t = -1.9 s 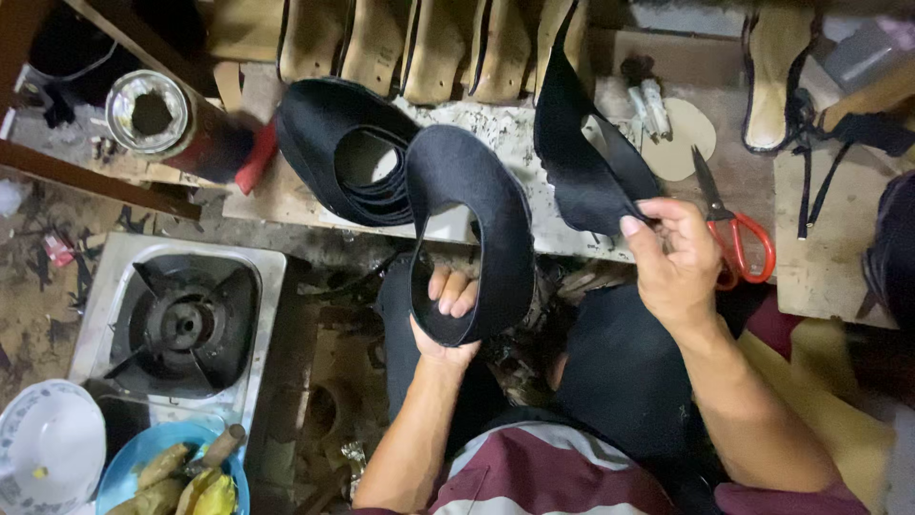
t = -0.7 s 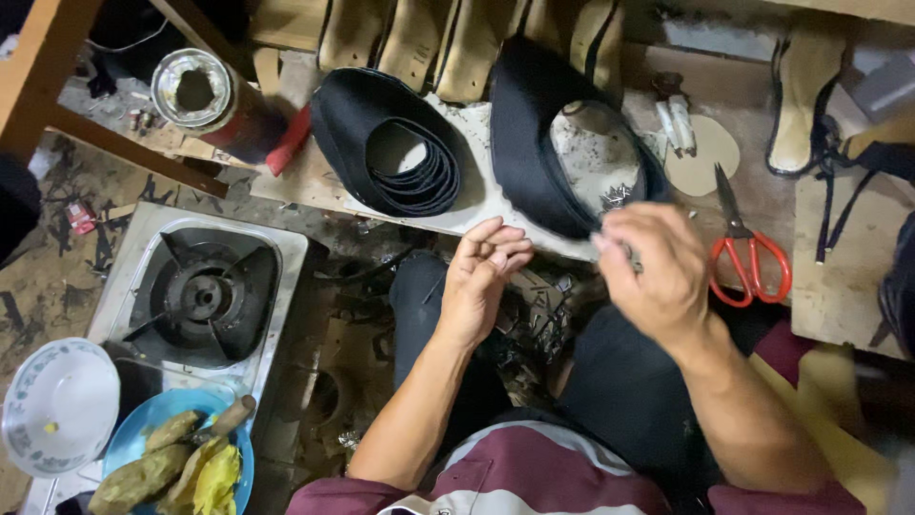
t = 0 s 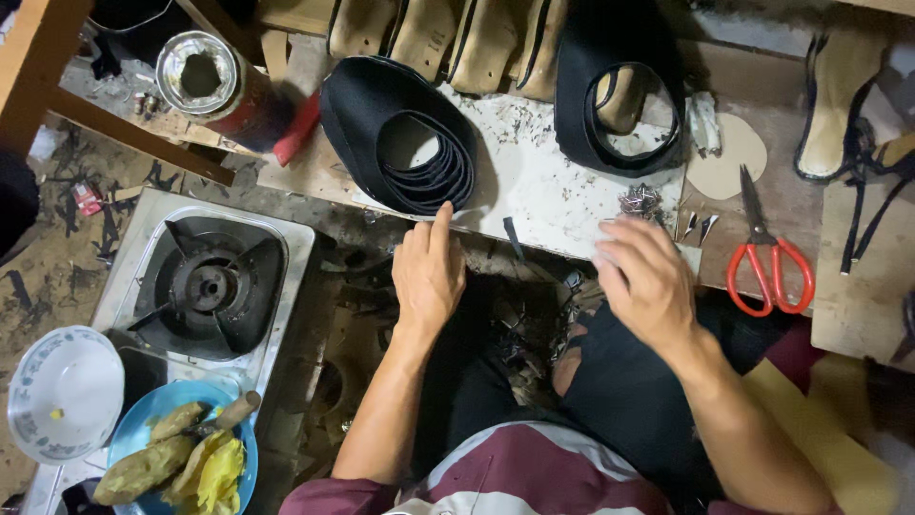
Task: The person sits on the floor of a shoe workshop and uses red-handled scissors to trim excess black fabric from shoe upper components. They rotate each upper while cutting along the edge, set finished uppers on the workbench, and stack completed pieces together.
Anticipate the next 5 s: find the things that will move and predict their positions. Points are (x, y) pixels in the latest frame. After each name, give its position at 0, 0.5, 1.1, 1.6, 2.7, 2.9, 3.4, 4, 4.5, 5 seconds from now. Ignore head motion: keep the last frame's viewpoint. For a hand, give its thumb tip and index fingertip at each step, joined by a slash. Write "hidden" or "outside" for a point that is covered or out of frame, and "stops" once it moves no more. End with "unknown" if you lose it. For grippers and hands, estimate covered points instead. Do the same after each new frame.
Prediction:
stack of black shoe uppers: (396, 133) (396, 133) (396, 133) (398, 125) (436, 131) (439, 132) (446, 114) (448, 127) stops
red-handled scissors: (762, 248) (762, 248) (762, 248) (762, 248) (762, 248) (762, 248) (762, 248) (762, 248) (762, 248) (746, 260)
left hand: (456, 248)/(447, 204) (448, 230)/(447, 202) (450, 218)/(427, 164) (454, 216)/(434, 175) (466, 261)/(443, 217) (468, 257)/(447, 214) (453, 229)/(448, 172) (465, 242)/(462, 219) (538, 255)/(539, 232) (640, 223)/(643, 188)
right hand: (602, 259)/(603, 247) (597, 342)/(597, 333) (593, 344)/(592, 335) (591, 345)/(592, 338) (599, 359)/(600, 350) (600, 358)/(601, 351) (601, 358)/(603, 352) (599, 357)/(600, 350) (722, 326)/(727, 321) (762, 306)/(793, 267)

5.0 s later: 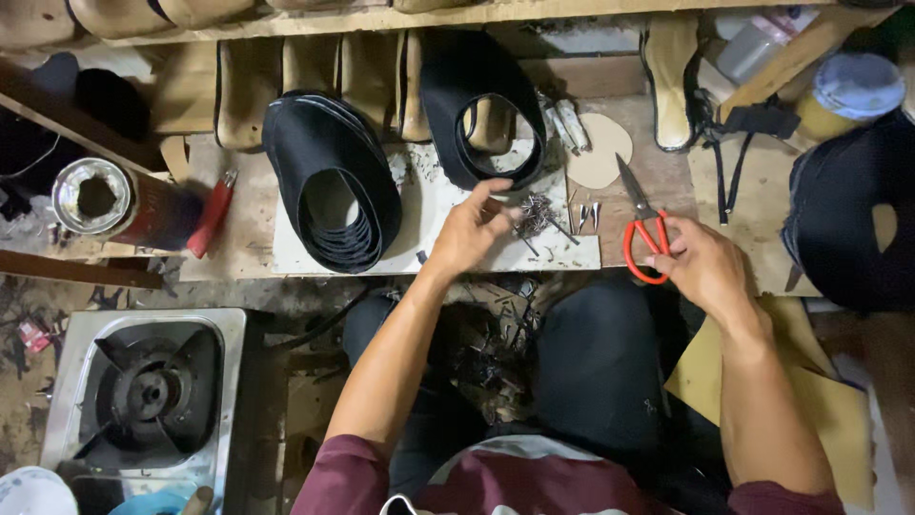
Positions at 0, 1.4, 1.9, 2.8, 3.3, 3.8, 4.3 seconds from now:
black shoe upper: (482, 104) (487, 379) (392, 329) (429, 340) (417, 308) (427, 317) (438, 328)
red-handled scissors: (643, 222) (561, 296) (562, 348) (572, 346) (579, 341) (588, 340) (558, 350)
left hand: (515, 214)/(511, 182) (491, 345)/(477, 286) (464, 338)/(437, 264) (456, 342)/(446, 266) (453, 334)/(440, 249) (457, 331)/(437, 247) (454, 310)/(418, 251)
right hand: (651, 259)/(665, 217) (529, 331)/(540, 311) (553, 387)/(564, 339) (569, 385)/(575, 325) (585, 381)/(582, 329) (591, 380)/(594, 317) (544, 387)/(562, 337)

